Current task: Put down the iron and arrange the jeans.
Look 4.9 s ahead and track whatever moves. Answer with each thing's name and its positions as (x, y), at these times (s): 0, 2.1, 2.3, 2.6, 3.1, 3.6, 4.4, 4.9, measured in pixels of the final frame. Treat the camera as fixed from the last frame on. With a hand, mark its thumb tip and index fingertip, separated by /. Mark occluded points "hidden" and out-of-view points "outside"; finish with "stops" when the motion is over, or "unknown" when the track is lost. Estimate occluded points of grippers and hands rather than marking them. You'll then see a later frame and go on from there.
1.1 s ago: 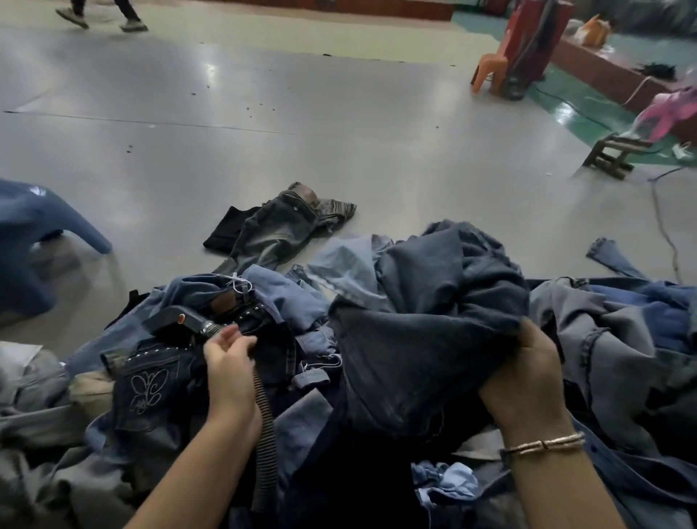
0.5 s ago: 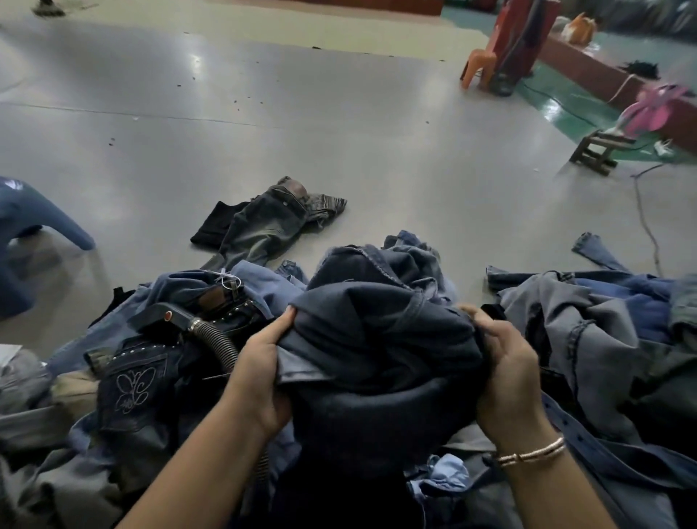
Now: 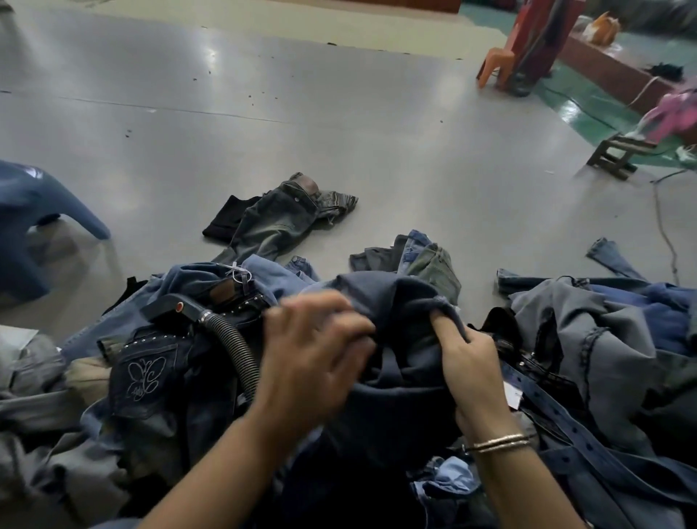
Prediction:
dark blue jeans with pale pocket lining: (392, 349) (501, 182) (386, 293) (363, 369) (376, 378) stops
black studded jeans with butterfly embroidery: (169, 371) (169, 371) (169, 371) (169, 371) (172, 322) (163, 316) (257, 298) (248, 271)
left hand: (370, 334)/(364, 317) (405, 149)/(425, 108) (320, 300)/(321, 300) (289, 381)/(298, 385) (264, 345)/(264, 339) (246, 363)/(233, 366) (301, 341)/(287, 306) (331, 242)/(349, 232)
right hand: (429, 308)/(419, 339) outside (390, 319)/(397, 328) (345, 364)/(344, 354) (296, 342)/(301, 344) (229, 331)/(247, 313) (391, 276)/(388, 247) (381, 317)/(369, 331)

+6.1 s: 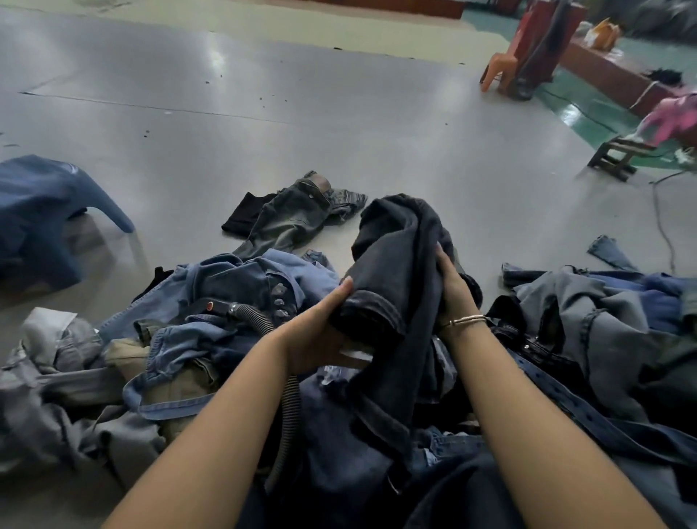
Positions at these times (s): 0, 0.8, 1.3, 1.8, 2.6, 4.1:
black studded jeans with butterfly embroidery: (397, 294) (430, 439) (447, 431) (432, 428) (418, 371) (436, 383)
left hand: (368, 289)/(387, 310) (360, 350)/(367, 346) (369, 353)/(339, 349) (347, 315)/(356, 349) (317, 291)/(350, 281) (376, 306)/(377, 292)
right hand: (431, 243)/(400, 250) (373, 335)/(387, 315) (416, 302)/(418, 318) (370, 322)/(388, 346) (449, 304)/(422, 303) (365, 339)/(391, 318)

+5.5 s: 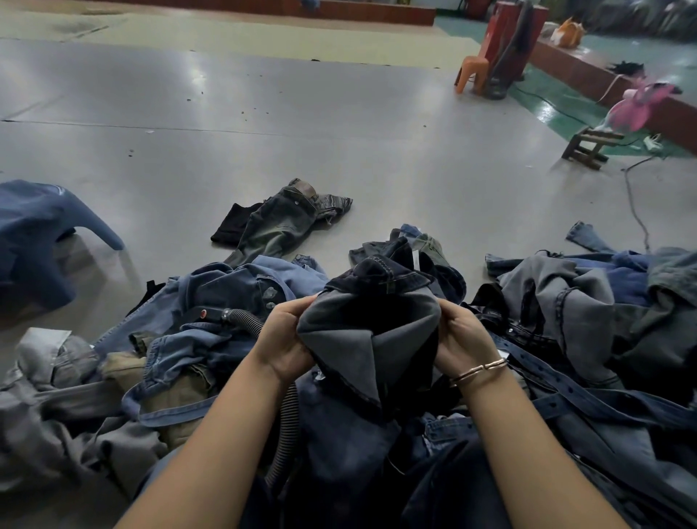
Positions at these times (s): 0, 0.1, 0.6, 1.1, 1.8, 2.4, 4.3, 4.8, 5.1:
black studded jeans with butterfly embroidery: (372, 327) (372, 326) (398, 306) (402, 299) (382, 302) (387, 321) (385, 291) (398, 311) (395, 309)
left hand: (333, 298)/(358, 298) (335, 295)/(358, 294) (376, 323)/(381, 321) (343, 289)/(370, 279) (331, 288)/(357, 277) (340, 314)/(350, 314) (371, 326)/(364, 316) (342, 323)/(343, 344) (328, 294)/(337, 292)
right hand: (422, 293)/(397, 291) (421, 289)/(401, 286) (456, 285)/(442, 270) (457, 304)/(450, 290) (361, 316)/(364, 306) (390, 364)/(369, 361) (384, 316)/(376, 295) unknown

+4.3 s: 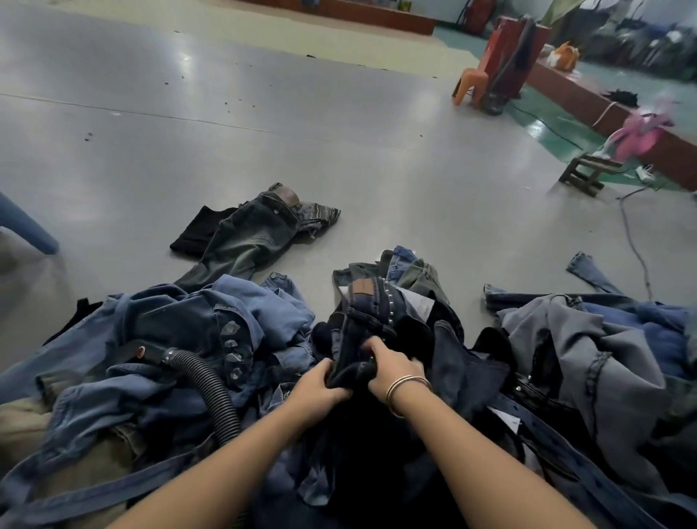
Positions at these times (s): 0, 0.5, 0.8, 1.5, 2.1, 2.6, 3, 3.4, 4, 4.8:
black studded jeans with butterfly embroidery: (376, 344) (392, 381) (394, 408) (253, 399) (269, 361) (312, 436) (316, 432) (316, 480) (336, 456) (369, 500)
left hand: (355, 393)/(347, 377) (317, 391)/(317, 415) (300, 353)/(313, 354) (275, 379)/(274, 328) (239, 369)/(220, 307) (329, 375)/(304, 399) (294, 348)/(309, 376) (352, 388)/(316, 385) (331, 378)/(324, 330) (311, 416)/(322, 396)

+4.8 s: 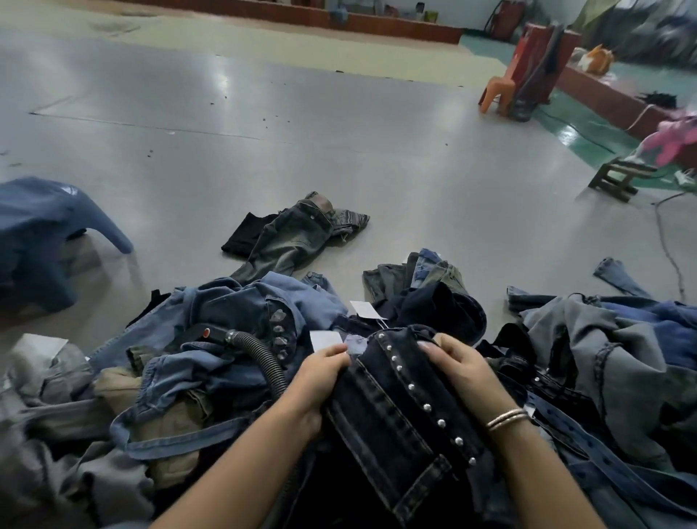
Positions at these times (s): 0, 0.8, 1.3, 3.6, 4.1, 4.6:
black studded jeans with butterfly embroidery: (403, 414) (672, 306) outside (604, 401) stops
light blue jeans: (305, 303) (305, 303) (305, 303) (307, 266) (329, 305) (358, 355)
left hand: (356, 369)/(363, 354) (610, 316)/(585, 280) outside (303, 280)/(307, 269) unknown
right hand: (411, 351)/(410, 356) outside outside (355, 325)/(326, 349) unknown

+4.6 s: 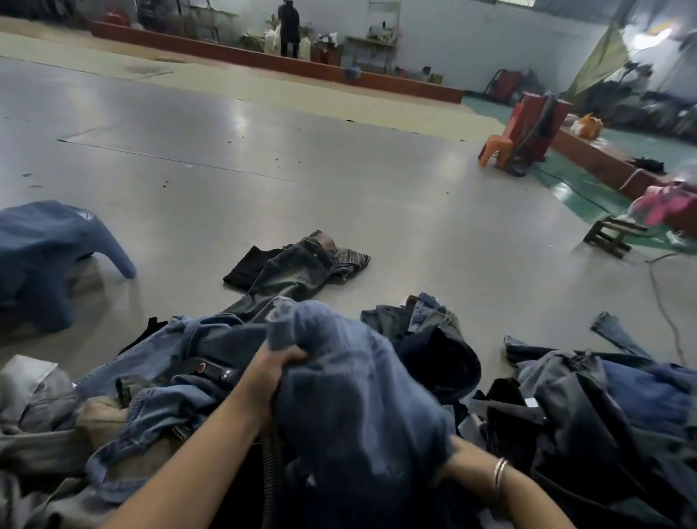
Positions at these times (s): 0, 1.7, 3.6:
light blue jeans: (354, 404) (398, 415) (378, 328)
left hand: (312, 359)/(318, 343) (370, 372)/(381, 378) (293, 169)/(312, 157)
right hand: (429, 463)/(421, 439) (448, 400)/(449, 406) (547, 192)/(539, 218)

